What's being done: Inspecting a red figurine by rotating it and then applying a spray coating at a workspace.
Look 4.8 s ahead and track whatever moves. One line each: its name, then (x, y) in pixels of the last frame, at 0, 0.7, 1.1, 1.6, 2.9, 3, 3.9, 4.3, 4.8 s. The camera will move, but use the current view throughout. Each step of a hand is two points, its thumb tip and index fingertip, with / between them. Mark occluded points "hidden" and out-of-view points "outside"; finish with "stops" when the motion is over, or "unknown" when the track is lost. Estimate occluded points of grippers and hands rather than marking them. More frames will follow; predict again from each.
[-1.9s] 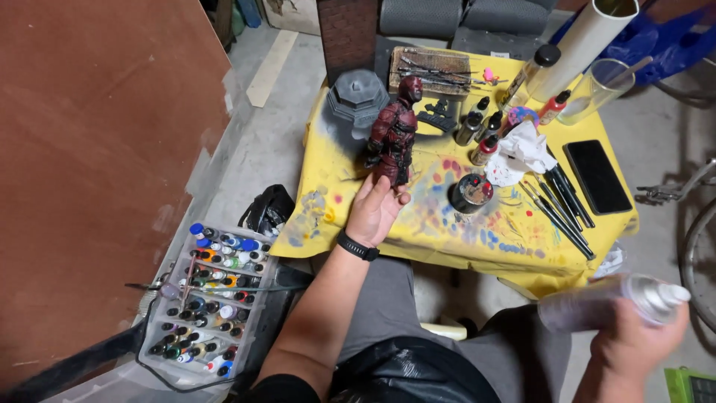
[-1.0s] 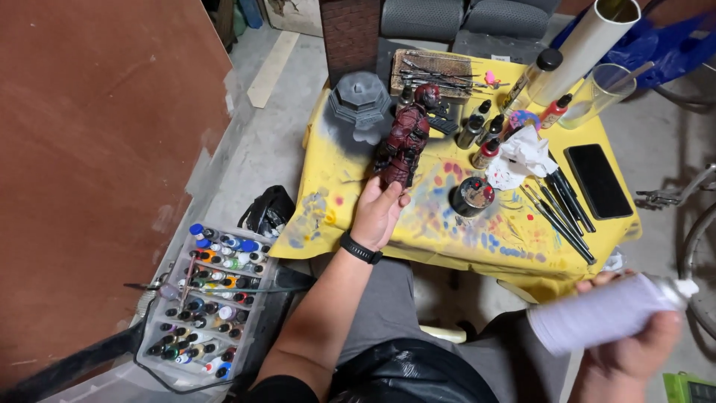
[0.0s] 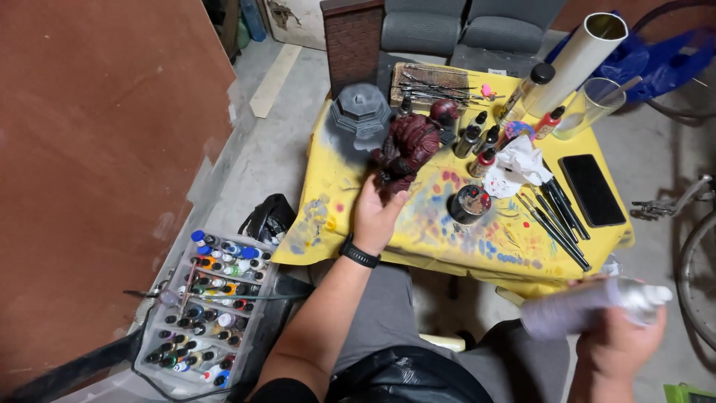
red and black figurine: (411, 144) (394, 146) (394, 147) (349, 133) (342, 129) (344, 130) (349, 133) (349, 128) (345, 134)
white spray can: (590, 308) (584, 296) (583, 312) (576, 308) (551, 292) (566, 316) (536, 305) (531, 288) (526, 290)
left hand: (403, 192)/(390, 167) (384, 188)/(357, 165) (383, 188)/(354, 166) (355, 174)/(350, 156) (352, 171)/(339, 154) (354, 172)/(341, 157) (359, 174)/(342, 159) (342, 171)/(353, 161) (327, 166)/(359, 169)
right hand: (630, 311)/(599, 286) (627, 297)/(604, 269) (631, 297)/(587, 265) (624, 297)/(593, 269) (575, 291)/(574, 264) (611, 290)/(564, 267) (570, 293)/(541, 265) (542, 279)/(537, 267) (547, 295)/(543, 265)

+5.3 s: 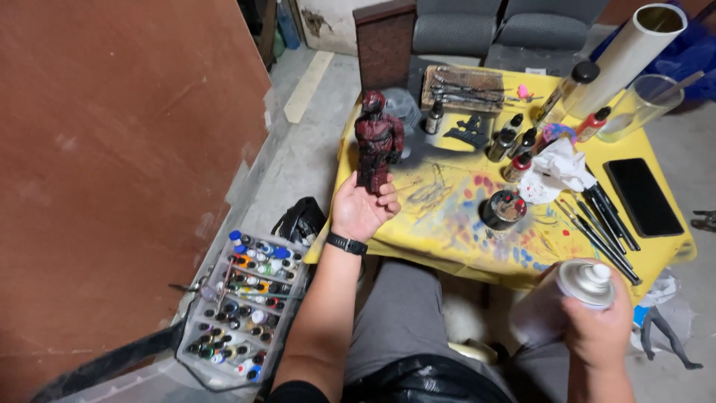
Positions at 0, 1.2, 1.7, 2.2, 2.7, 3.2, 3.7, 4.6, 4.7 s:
white spray can: (560, 300) (556, 315) (562, 320) (563, 322) (559, 326) (558, 322) (545, 307) (548, 324) (531, 304)
right hand: (583, 301)/(589, 269) (584, 303)/(560, 270) (596, 297)/(565, 269) (598, 296)/(558, 267) (600, 303)/(556, 273) (604, 306)/(563, 272) (584, 307)/(559, 273) (615, 294)/(540, 273) (547, 301)/(546, 270)

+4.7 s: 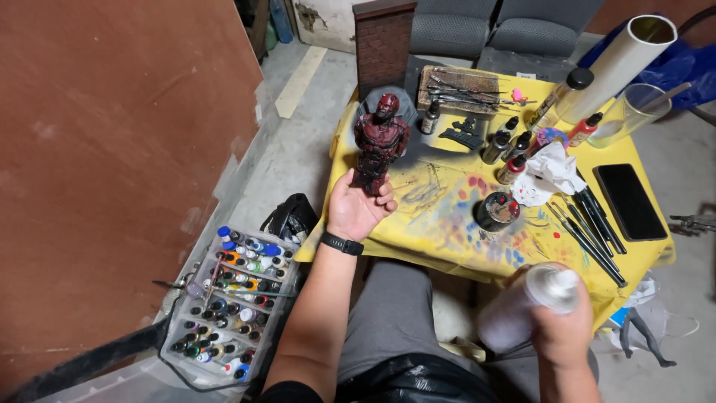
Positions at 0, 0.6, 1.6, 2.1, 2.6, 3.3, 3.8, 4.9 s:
red and black figurine: (380, 142) (381, 140) (382, 141) (383, 139) (381, 139) (384, 139) (367, 136) (328, 70)
white spray can: (527, 306) (529, 323) (528, 311) (526, 309) (530, 301) (526, 303) (516, 304) (545, 331)
left hand: (354, 168)/(384, 176) (355, 167)/(385, 175) (355, 168)/(384, 175) (356, 167)/(386, 175) (355, 168)/(385, 175) (357, 168)/(385, 175) (347, 168)/(377, 170) (323, 103)/(347, 95)
right hand: (543, 303)/(542, 272) (574, 309)/(536, 277) (551, 322)/(537, 281) (526, 308)/(534, 286) (545, 312)/(543, 278) (529, 299)/(529, 283) (529, 314)/(524, 276) (583, 324)/(546, 287)

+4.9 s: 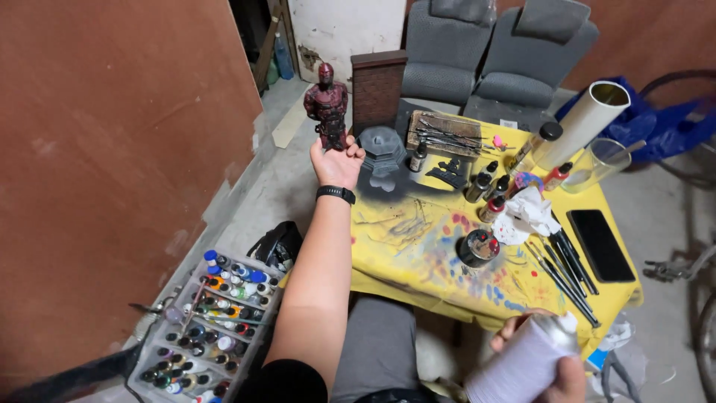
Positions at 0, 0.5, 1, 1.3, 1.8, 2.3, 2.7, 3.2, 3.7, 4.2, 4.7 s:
white spray can: (522, 363) (514, 347) (499, 352) (505, 339) (501, 348) (490, 351) (517, 359) (500, 360) (515, 366) (506, 360) (509, 365)
left hand: (321, 137)/(344, 131) (326, 139)/(349, 133) (328, 141)/(350, 139) stops
right hand: (556, 356)/(523, 320) (547, 343)/(515, 309) (538, 349)/(510, 314) (502, 326)/(508, 319) (498, 334)/(500, 326) (508, 342)/(500, 318) (537, 346)/(499, 320) (494, 334)/(486, 329) (531, 350)/(499, 325) (521, 337)/(487, 324) (517, 342)/(485, 328)

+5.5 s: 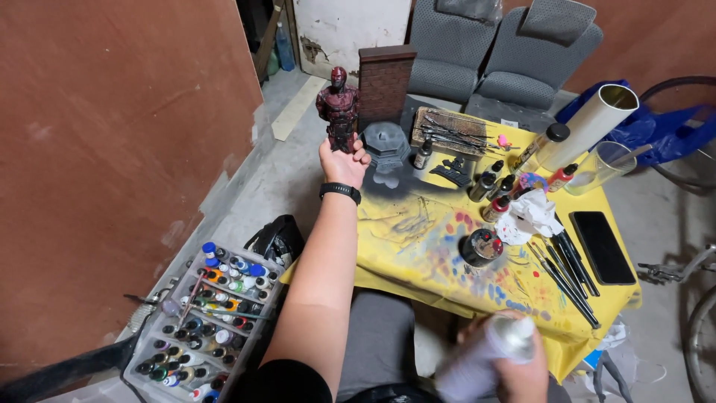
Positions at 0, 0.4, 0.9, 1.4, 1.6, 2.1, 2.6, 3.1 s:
white spray can: (484, 359) (508, 357) (506, 355) (513, 359) (494, 359) (505, 363) (527, 370) (514, 369)
right hand: (517, 349)/(498, 315) (531, 341)/(494, 313) (518, 333)/(491, 315) (536, 344)/(500, 315) (508, 350)/(501, 312) (508, 347)/(495, 320) (557, 367)/(509, 324) (545, 348)/(511, 324)

